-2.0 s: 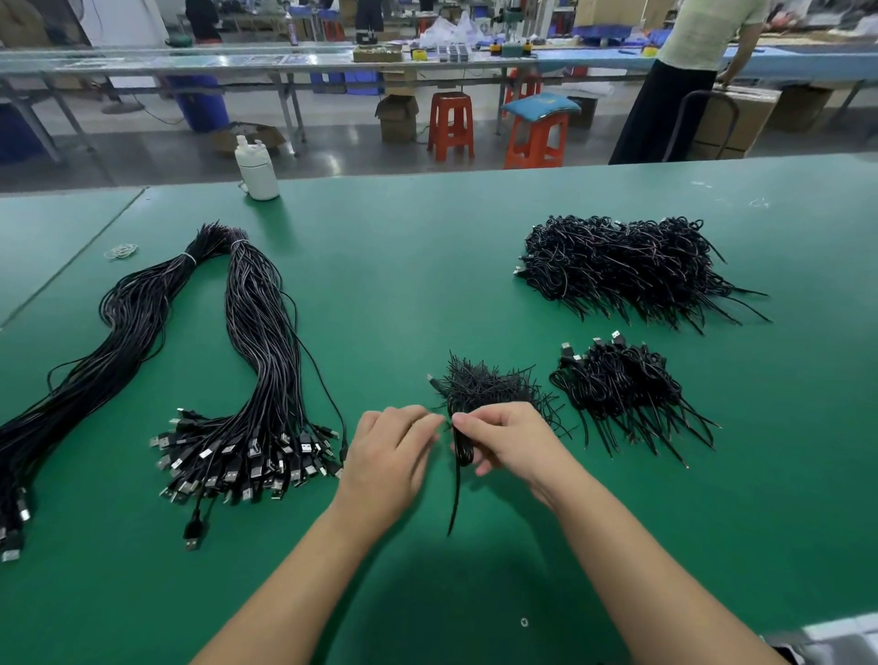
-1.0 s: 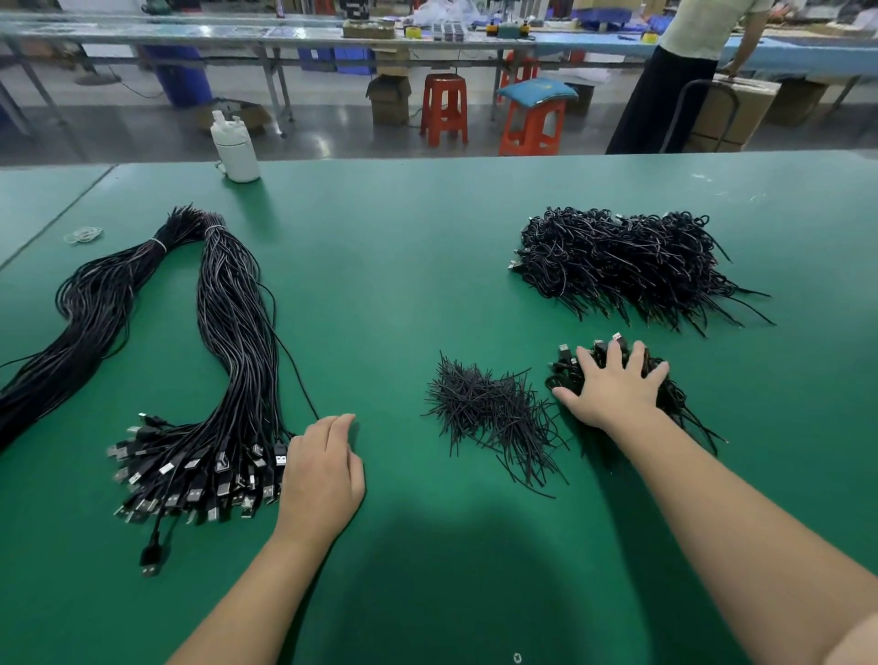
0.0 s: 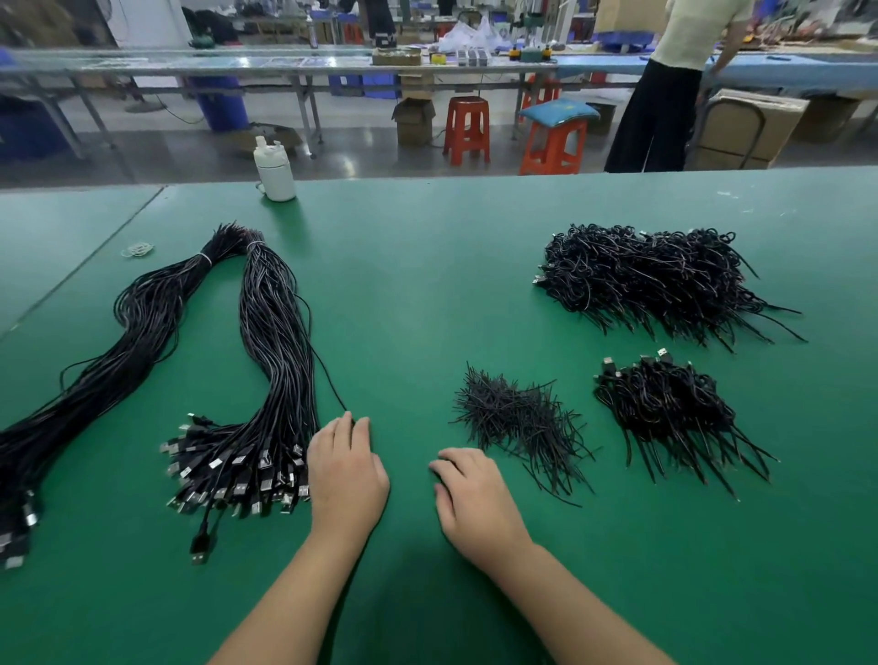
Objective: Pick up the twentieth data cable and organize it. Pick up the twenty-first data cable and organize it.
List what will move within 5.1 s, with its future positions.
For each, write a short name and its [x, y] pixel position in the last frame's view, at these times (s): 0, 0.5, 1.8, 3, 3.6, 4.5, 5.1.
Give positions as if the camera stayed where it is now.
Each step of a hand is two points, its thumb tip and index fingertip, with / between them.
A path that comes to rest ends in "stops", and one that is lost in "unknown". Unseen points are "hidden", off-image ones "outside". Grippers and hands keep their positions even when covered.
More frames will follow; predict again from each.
black USB data cable: [329, 380] [354, 389] [373, 404] [403, 411] [384, 433] [373, 413] [403, 442]
left hand: [364, 463]/[361, 431] [377, 472]/[398, 444] [451, 440]/[478, 442] [427, 487]/[420, 529] [367, 425]/[396, 409] [350, 402]/[374, 384] [413, 453]/[422, 492]
right hand: [440, 483]/[431, 466] [447, 485]/[435, 466] [450, 463]/[449, 486] [440, 474]/[432, 481] [398, 431]/[392, 452] [397, 420]/[403, 450] [409, 407]/[406, 428]

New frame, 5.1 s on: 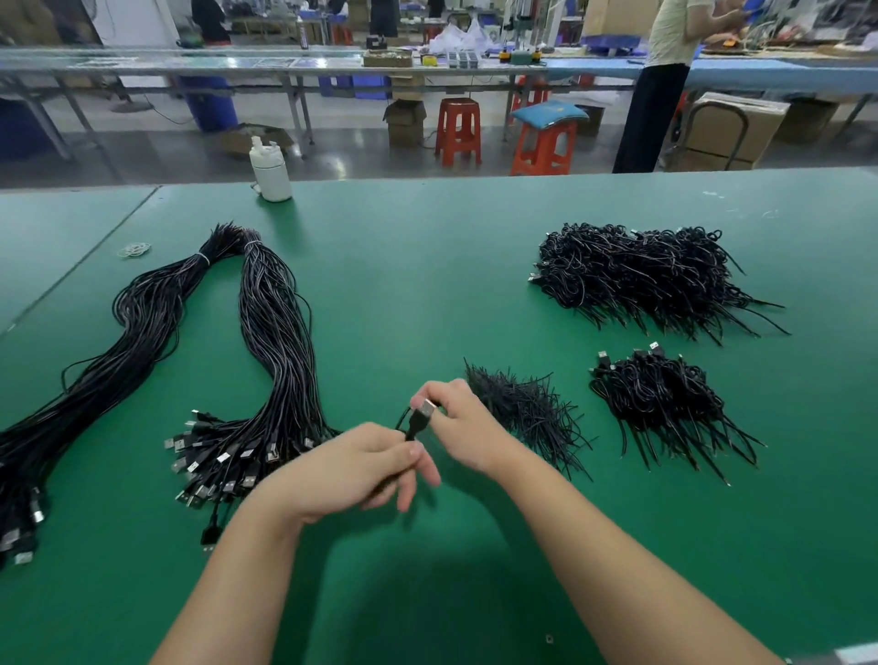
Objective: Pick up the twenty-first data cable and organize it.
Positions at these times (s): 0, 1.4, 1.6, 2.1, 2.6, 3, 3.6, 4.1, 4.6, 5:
black USB data cable: [412, 431] [449, 473] [448, 482] [456, 498] [451, 496] [464, 470] [466, 452] [515, 444] [497, 451] [494, 453]
black twist tie: hidden hidden hidden hidden hidden hidden hidden [486, 444] [461, 450] [497, 456]
left hand: [422, 441]/[431, 478] [474, 443]/[490, 473] [465, 453]/[487, 482] [470, 464]/[490, 494] [451, 466]/[472, 493] [458, 449]/[455, 460] [467, 438]/[468, 448] [492, 442]/[473, 449] [450, 461]/[448, 461] [475, 461]/[481, 468]
right hand: [415, 398]/[413, 419] [432, 492]/[466, 488] [429, 503]/[463, 498] [441, 522]/[462, 506] [436, 508]/[459, 505] [457, 472]/[469, 483] [467, 459]/[466, 472] [515, 454]/[512, 480] [499, 458]/[503, 484] [494, 461]/[484, 457]

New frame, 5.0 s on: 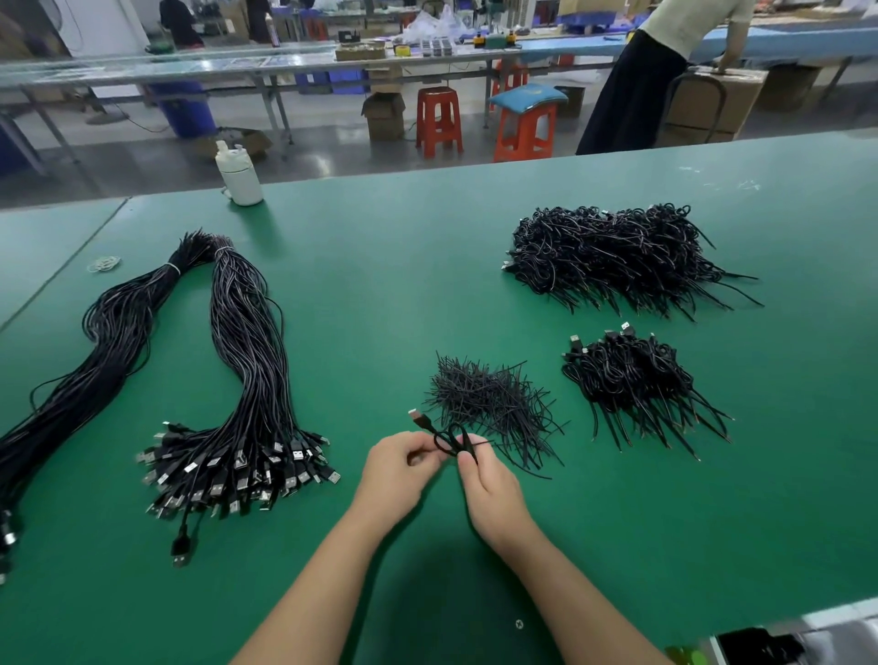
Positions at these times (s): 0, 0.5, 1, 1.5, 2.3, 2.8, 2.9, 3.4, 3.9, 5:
black USB data cable: [462, 444] [463, 446] [455, 458] [437, 476] [433, 479] [431, 469] [405, 455] [408, 457] [424, 447] [431, 450]
black twist tie: [464, 447] [464, 444] [459, 453] [440, 473] [434, 477] [426, 467] [399, 458] [403, 449] [417, 435] [421, 434]
left hand: [443, 454]/[447, 460] [446, 455]/[458, 461] [450, 442]/[454, 451] [445, 447]/[433, 462] [439, 469]/[441, 474] [418, 451]/[418, 456] [392, 443]/[393, 447] [399, 441]/[401, 451] [400, 429]/[404, 434] [407, 437]/[413, 439]
right hand: [462, 452]/[454, 448] [460, 452]/[469, 472] [451, 465]/[458, 484] [437, 482]/[455, 500] [430, 486]/[439, 495] [421, 473]/[434, 461] [433, 455]/[423, 428] [420, 445]/[412, 427] [421, 421]/[429, 406] [426, 422]/[424, 424]

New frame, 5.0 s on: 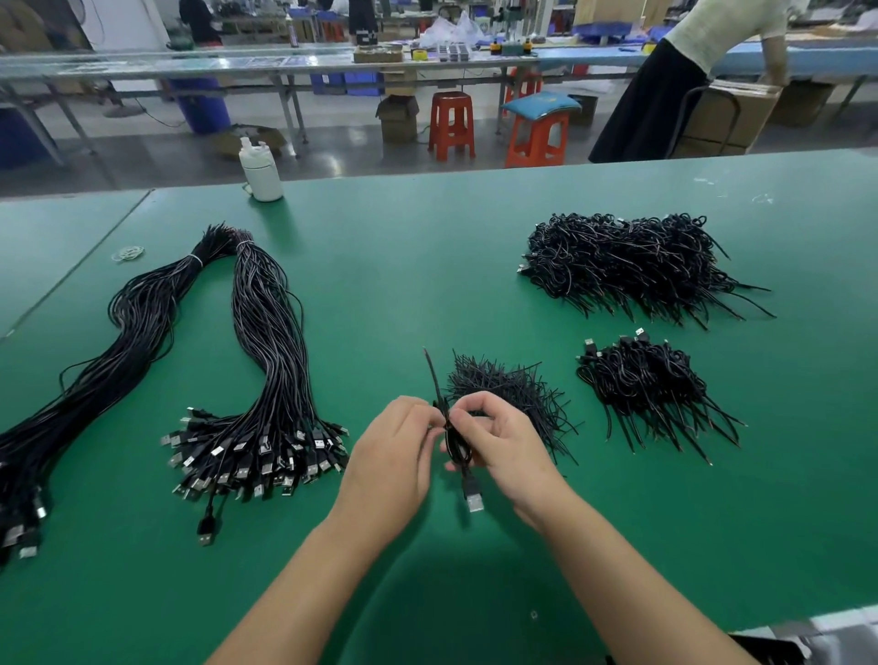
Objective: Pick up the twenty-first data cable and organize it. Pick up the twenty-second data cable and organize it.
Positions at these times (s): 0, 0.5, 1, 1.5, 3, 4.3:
black USB data cable: [456, 441] [453, 437] [465, 446] [454, 435] [647, 358] hidden
black USB data cable: [209, 518] [209, 518] [209, 518] [209, 518] [209, 518] [233, 434]
left hand: [433, 428]/[439, 430] [435, 431]/[436, 429] [440, 435]/[447, 435] [442, 419]/[446, 420] [381, 462]/[377, 439] [245, 420]/[241, 428]
right hand: [451, 414]/[448, 417] [459, 441]/[442, 420] [462, 418]/[460, 451] [455, 418]/[459, 441] [637, 343]/[659, 360] [461, 451]/[456, 448]

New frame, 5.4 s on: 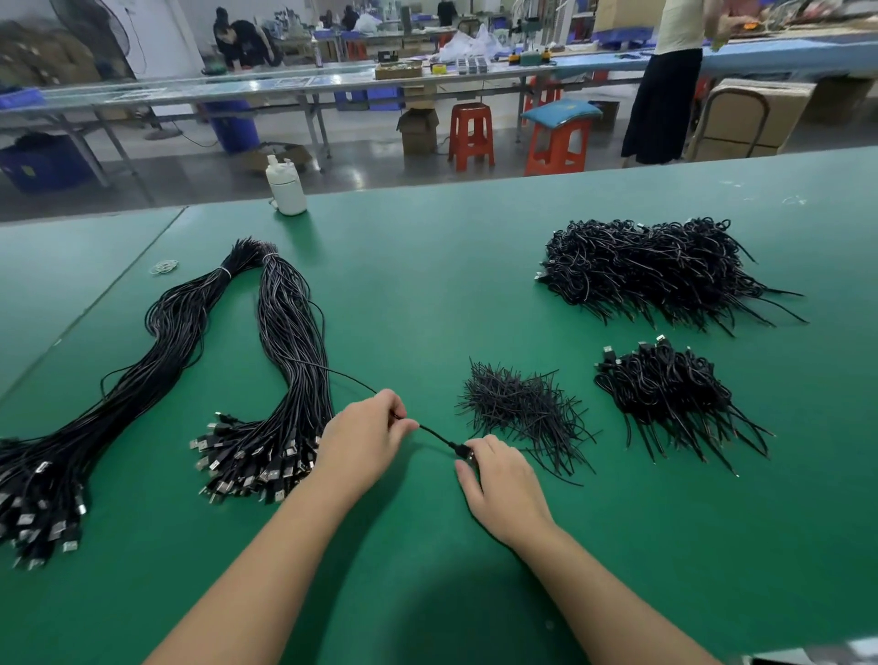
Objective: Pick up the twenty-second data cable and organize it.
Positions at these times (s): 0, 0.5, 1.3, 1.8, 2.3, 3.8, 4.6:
black USB data cable: [409, 421] [455, 453] [427, 429] [396, 444] [388, 428] [429, 455] [423, 446]
left hand: [413, 414]/[398, 414] [448, 456]/[448, 444] [433, 397]/[462, 382] [383, 354]/[423, 379] [364, 367]/[404, 366] [431, 462]/[434, 494] [430, 402]/[445, 422]
right hand: [462, 460]/[463, 449] [466, 455]/[467, 458] [430, 433]/[420, 457] [434, 431]/[441, 465] [411, 445]/[427, 485] [437, 433]/[432, 467] [415, 476]/[423, 423]

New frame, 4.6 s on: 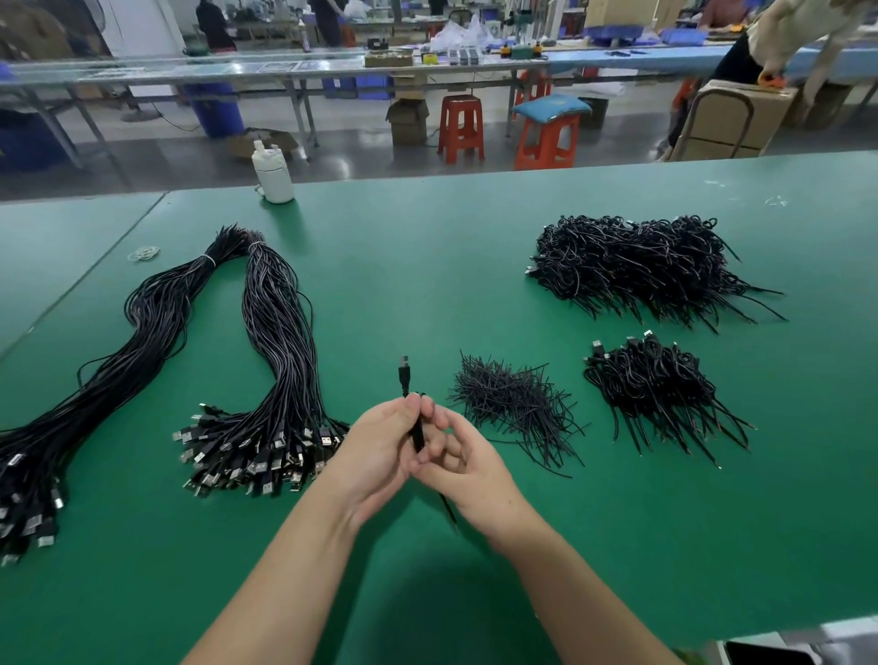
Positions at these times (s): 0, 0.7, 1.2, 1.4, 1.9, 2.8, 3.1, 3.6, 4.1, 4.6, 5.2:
black USB data cable: [418, 439] [445, 436] [439, 444] [448, 446] [517, 432] [491, 439] [495, 437] [493, 456] [476, 465] [470, 472] [467, 478]
black twist tie: hidden hidden hidden hidden [493, 440] [482, 440] [488, 450] [494, 451] [478, 457] [473, 468] [470, 465]
left hand: [424, 395]/[439, 415] [426, 420]/[451, 440] [449, 432]/[436, 447] [452, 424]/[445, 437] [487, 440]/[486, 428] [472, 440]/[479, 445] [477, 458]/[487, 460] [481, 444]/[491, 450] [469, 449]/[475, 458] [470, 456]/[471, 462] [467, 464]/[467, 469]
right hand: [408, 469]/[415, 416] [449, 455]/[449, 439] [439, 461]/[440, 459] [443, 456]/[440, 457] [512, 444]/[505, 467] [489, 450]/[476, 439] [491, 446]/[492, 465] [494, 453]/[496, 471] [473, 468]/[483, 487] [469, 474]/[475, 492] [462, 505]/[475, 506]

